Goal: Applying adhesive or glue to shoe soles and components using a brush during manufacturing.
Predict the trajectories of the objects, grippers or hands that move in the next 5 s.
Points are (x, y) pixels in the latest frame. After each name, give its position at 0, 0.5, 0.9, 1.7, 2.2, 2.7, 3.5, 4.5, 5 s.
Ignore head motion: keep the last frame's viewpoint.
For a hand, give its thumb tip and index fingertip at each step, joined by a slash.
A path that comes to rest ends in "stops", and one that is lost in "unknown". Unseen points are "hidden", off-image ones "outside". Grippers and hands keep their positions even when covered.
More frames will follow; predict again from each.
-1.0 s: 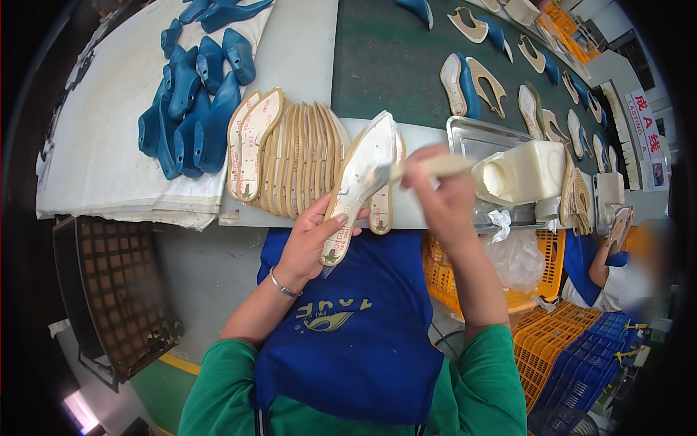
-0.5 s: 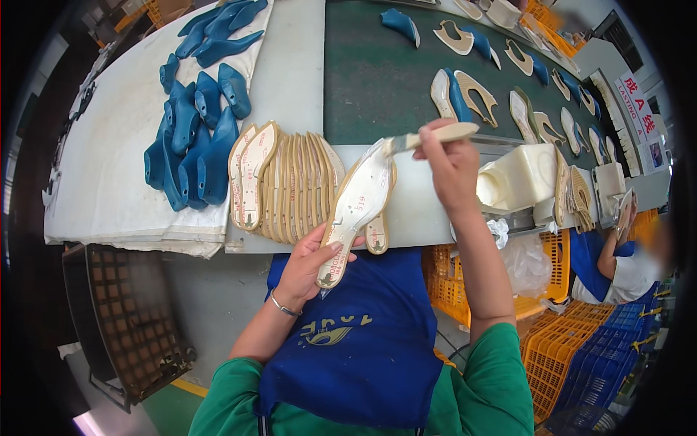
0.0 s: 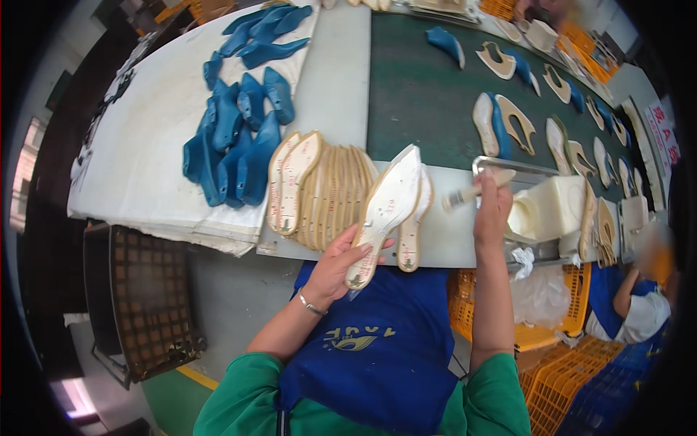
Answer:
wooden-handled glue brush: (479, 189) (415, 236) (463, 250) (478, 265) (478, 257) (471, 201) (405, 127) (533, 228) (537, 250)
white insole with tan edge: (387, 210) (381, 155) (453, 157) (484, 182) (476, 184) (463, 126) (370, 103) (396, 129) (396, 129)
blue plastic shoe last: (278, 95) (278, 95) (278, 90) (378, 89) (389, 116) (396, 116) (420, 116) stops
white insole with tan edge: (294, 180) (294, 180) (294, 180) (294, 180) (294, 180) (294, 180) (294, 180) (312, 179) (380, 234)
left hand: (370, 247)/(378, 221) (378, 186)/(386, 167) (286, 99)/(267, 95) (379, 109)/(379, 86) (391, 142)/(386, 117) (396, 144)/(386, 119) (279, 190)/(278, 186) (305, 206)/(305, 182) (367, 257)/(371, 229)
right hand: (482, 172)/(475, 180) (399, 229)/(391, 225) (452, 237)/(447, 231) (467, 253)/(462, 247) (468, 244)/(462, 240) (457, 187)/(453, 184) (402, 130)/(412, 124) (534, 225)/(532, 225) (542, 248)/(537, 248)

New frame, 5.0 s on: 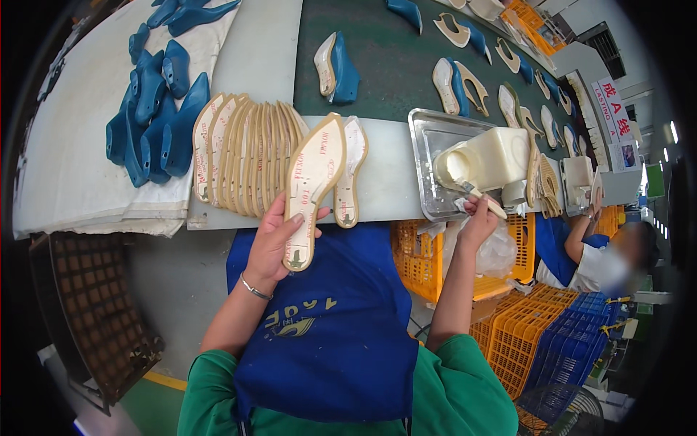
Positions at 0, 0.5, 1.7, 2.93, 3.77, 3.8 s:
wooden-handled glue brush: (480, 197) (380, 191) (424, 141) (349, 216) (342, 203) (338, 211)
white insole with tan edge: (313, 187) (326, 206) (321, 197) (309, 201) stops
left hand: (301, 214)/(303, 184) (311, 236)/(316, 205) (300, 236)/(307, 204) (301, 222)/(306, 192) (309, 228)/(305, 191) (309, 227)/(305, 191)
right hand: (486, 195)/(480, 195) (385, 181)/(380, 179) (415, 140)/(410, 139) (339, 216)/(337, 212) (329, 194)/(335, 189) (323, 208)/(329, 200)

